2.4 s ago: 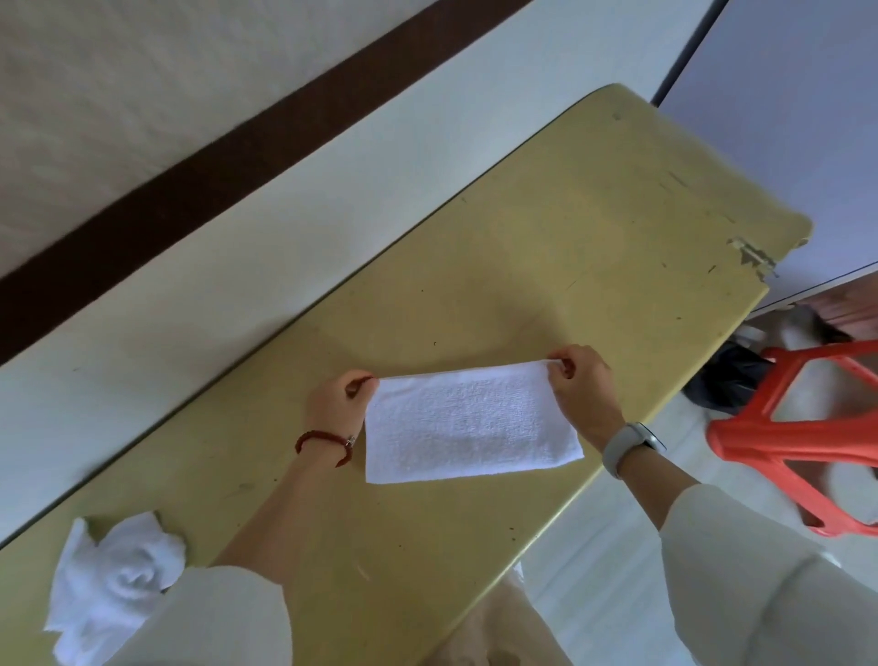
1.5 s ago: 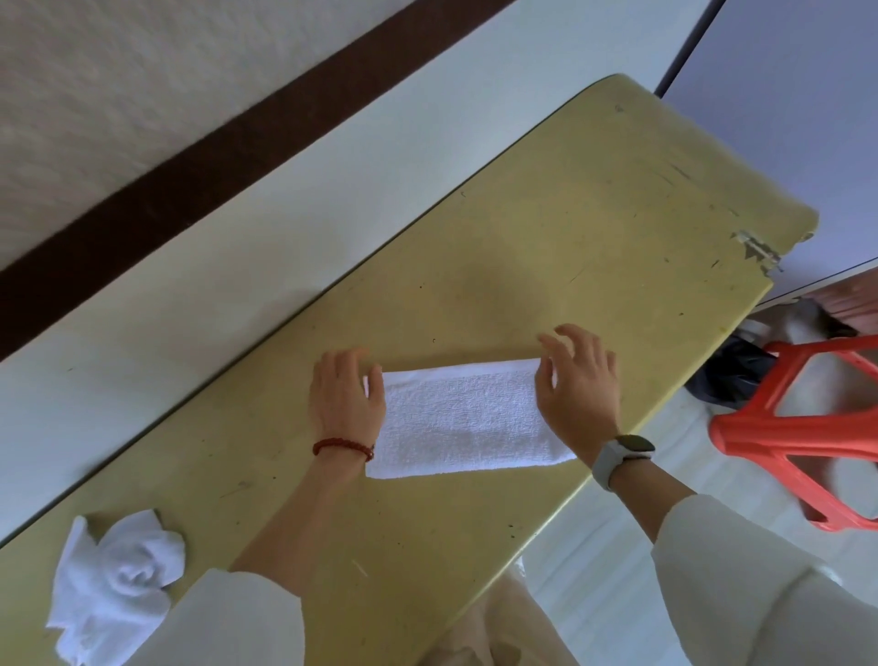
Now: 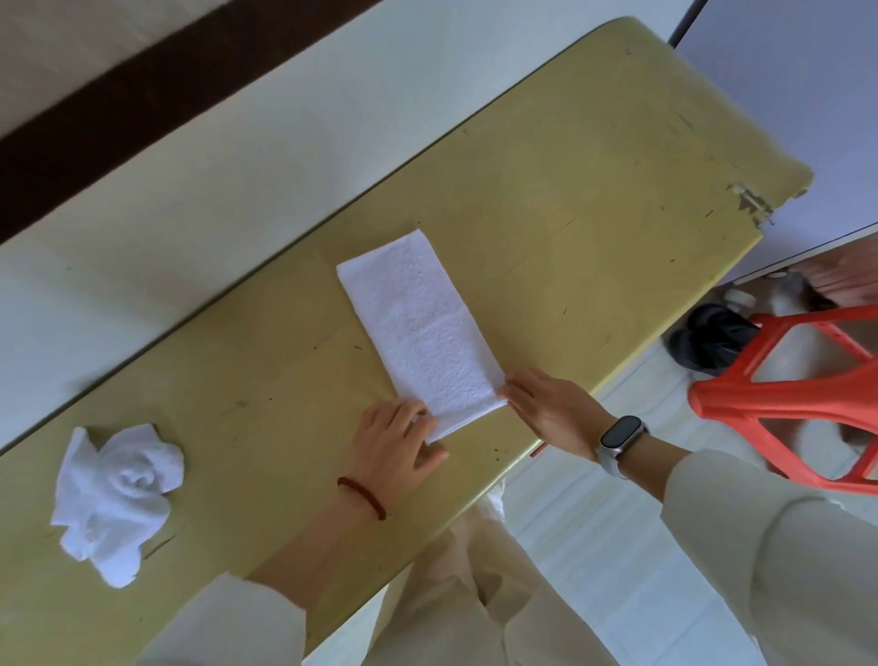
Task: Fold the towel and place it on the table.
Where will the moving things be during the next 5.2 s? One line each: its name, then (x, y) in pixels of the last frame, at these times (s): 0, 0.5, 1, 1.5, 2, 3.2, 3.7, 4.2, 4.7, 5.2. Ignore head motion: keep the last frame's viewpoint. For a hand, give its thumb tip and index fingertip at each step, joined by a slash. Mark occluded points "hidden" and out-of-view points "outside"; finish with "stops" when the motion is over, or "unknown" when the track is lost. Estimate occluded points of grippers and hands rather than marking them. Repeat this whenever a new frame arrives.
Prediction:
plain white towel: (421, 334) (429, 342) (429, 347) (436, 355) (436, 364) (431, 355) stops
left hand: (441, 444)/(427, 426) (420, 423)/(425, 419) (417, 433)/(432, 417) (426, 441)/(426, 442) (415, 449)/(422, 433) (383, 316)/(387, 319) (387, 317)/(388, 318) (384, 312)/(380, 309) (418, 368)/(405, 327) (418, 367)/(404, 324)
right hand: (521, 401)/(512, 398) (516, 412)/(505, 405) (514, 408)/(491, 395) (520, 426)/(508, 418) (514, 423)/(500, 409) (462, 298)/(455, 303) (460, 305)/(456, 306) (461, 297)/(461, 295) (442, 354)/(443, 322) (474, 333)/(488, 325)

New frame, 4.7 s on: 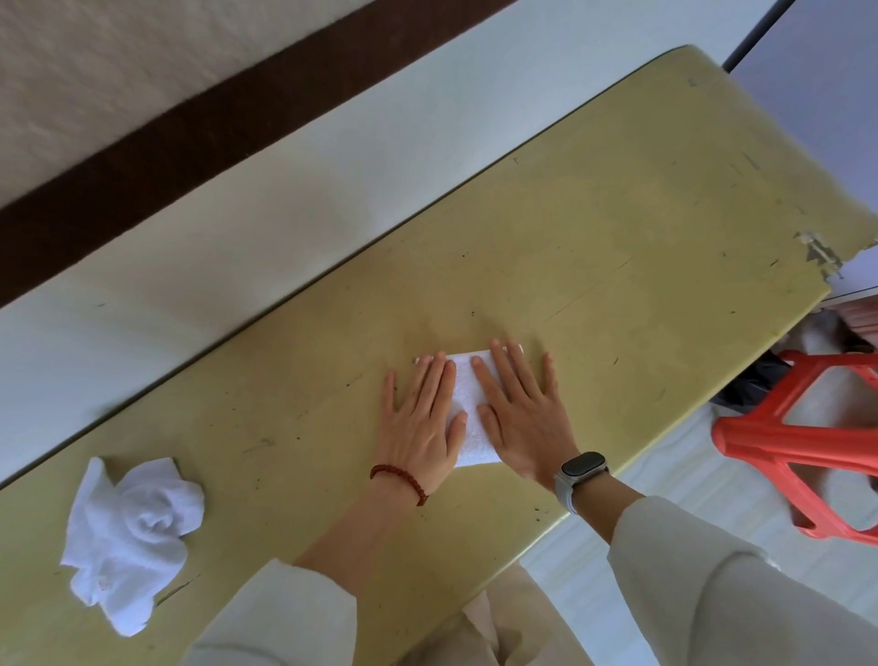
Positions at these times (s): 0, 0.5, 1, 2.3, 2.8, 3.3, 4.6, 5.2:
plain white towel: (471, 408) (471, 408) (482, 406) outside hidden hidden hidden hidden
right hand: (483, 399)/(484, 362) (519, 379)/(532, 370) (513, 383)/(515, 374) unknown

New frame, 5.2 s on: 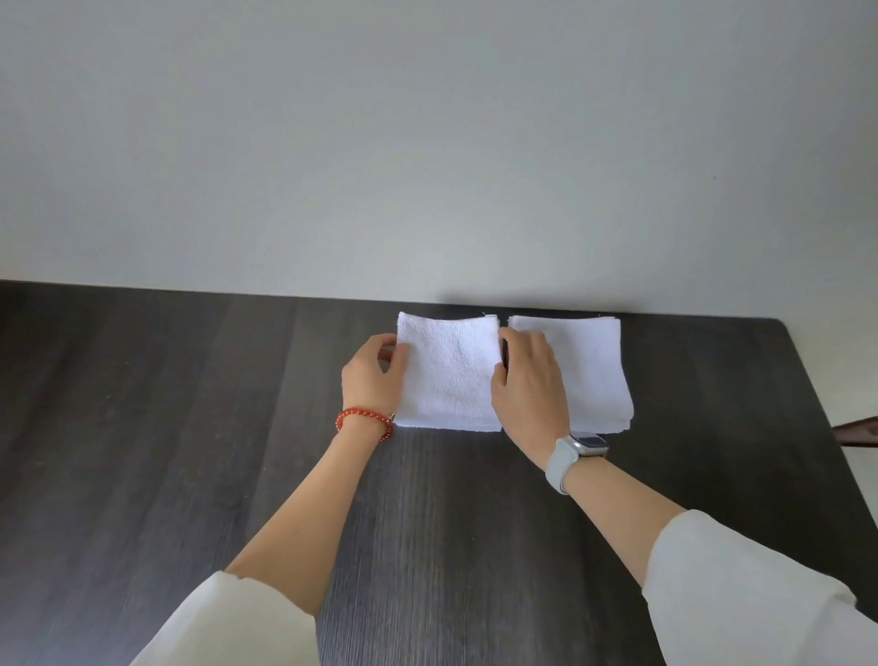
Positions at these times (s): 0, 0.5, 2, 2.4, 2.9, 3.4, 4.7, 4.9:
left hand: (398, 342)/(399, 338) (427, 345)/(408, 310) unknown
right hand: (502, 367)/(499, 334) (467, 369)/(492, 338) unknown

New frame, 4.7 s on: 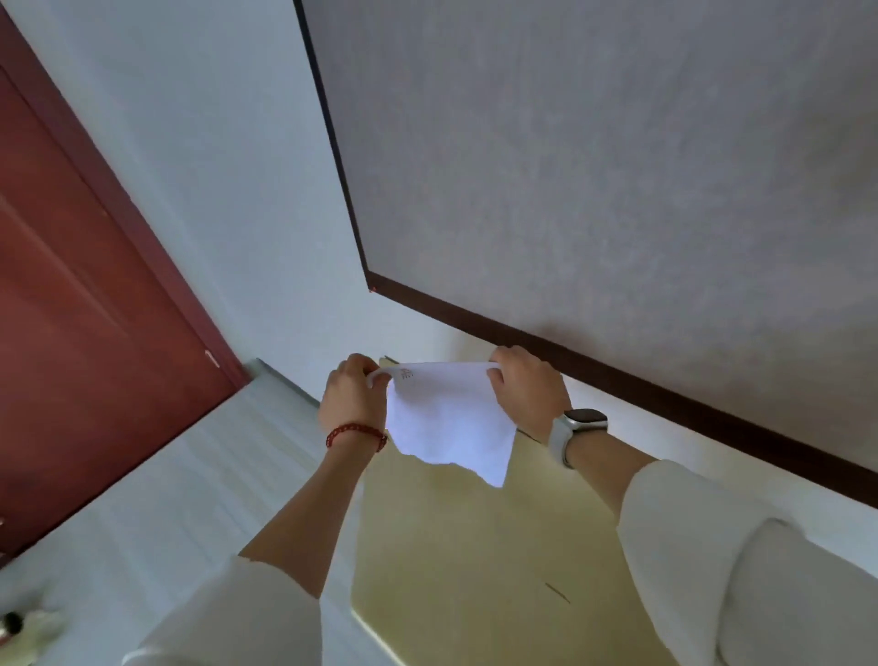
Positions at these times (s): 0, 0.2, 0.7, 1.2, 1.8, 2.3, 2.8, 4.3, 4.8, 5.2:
white towel with small logo: (450, 416) (411, 376) (477, 551) (492, 581) (487, 566) (489, 566) (479, 565) (486, 562) (475, 563) (447, 566)
left hand: (375, 371)/(375, 372) (339, 353)/(343, 344) (422, 627)/(424, 624) (420, 585)/(418, 580) (416, 526)/(416, 525) (414, 526)/(415, 526) (440, 532)/(443, 527) (451, 559)/(435, 531) (434, 540)/(423, 503) (450, 617)/(454, 613)
right hand: (494, 360)/(495, 359) (488, 335)/(485, 331) (567, 603)/(559, 596) (574, 569)/(571, 564) (556, 515)/(550, 517) (555, 517)/(553, 519) (485, 524)/(482, 518) (528, 543)/(539, 524) (552, 561)/(542, 558) (543, 648)/(526, 635)

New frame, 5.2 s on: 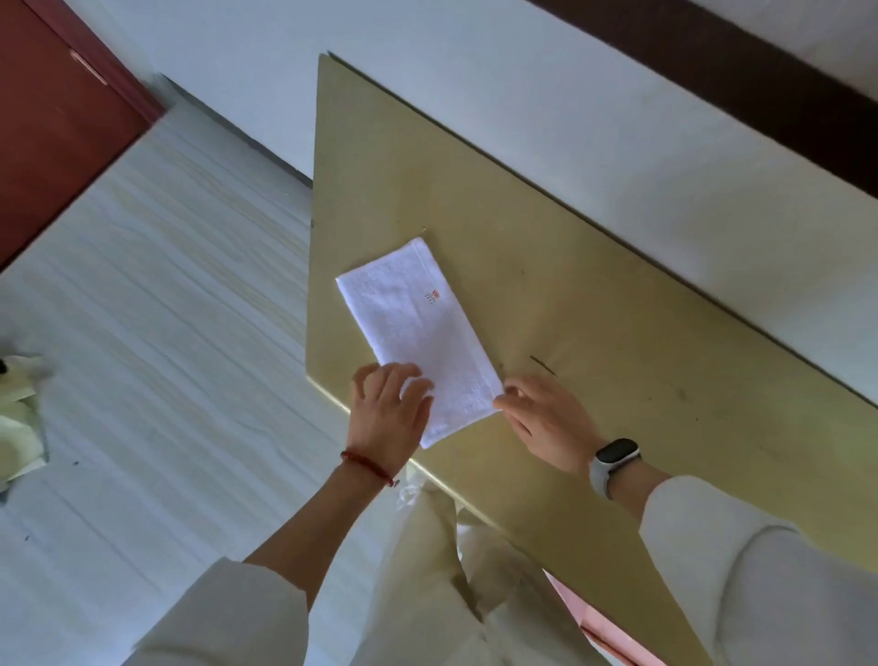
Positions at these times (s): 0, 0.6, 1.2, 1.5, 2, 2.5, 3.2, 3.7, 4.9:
white towel with small logo: (418, 338) (419, 338) (420, 338) (419, 338) (411, 320) (409, 304) (425, 352) (452, 387) (446, 362)
left hand: (420, 387)/(425, 384) (425, 425)/(427, 433) (424, 430)/(429, 432) (430, 435)/(428, 435) (404, 380)/(414, 362) (391, 344)/(403, 326) (402, 416)/(415, 408) (429, 419)/(428, 423) (395, 321)/(381, 326)
right hand: (518, 412)/(503, 404) (507, 396)/(501, 399) (515, 397)/(500, 395) (520, 383)/(509, 396) (508, 354)/(492, 354) (490, 300)/(481, 296) (505, 383)/(501, 384) (512, 408)/(505, 406) (476, 307)/(474, 292)

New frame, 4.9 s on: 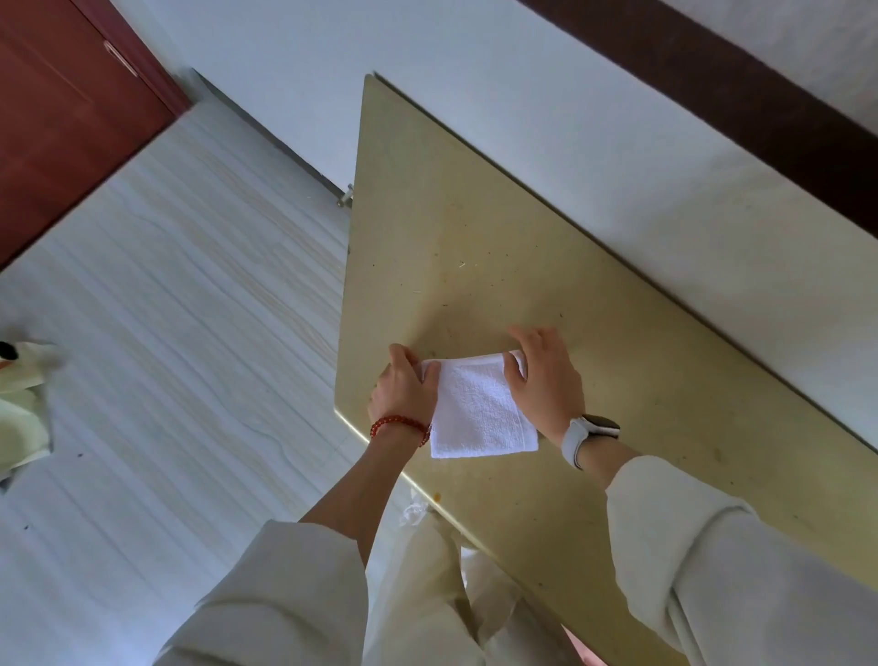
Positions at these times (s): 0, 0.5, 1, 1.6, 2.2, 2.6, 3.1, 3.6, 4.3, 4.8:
white towel with small logo: (479, 406) (467, 405) (467, 405) (474, 402) (329, 475) outside outside outside outside outside
left hand: (428, 360)/(414, 364) (442, 427)/(437, 395) (443, 434)/(429, 390) (454, 426)/(439, 373) (294, 471)/(321, 462) outside outside outside outside outside
right hand: (513, 353)/(511, 335) (470, 409)/(462, 371) (501, 395)/(494, 366) (519, 390)/(531, 386) (333, 468)/(316, 447) outside outside outside outside outside

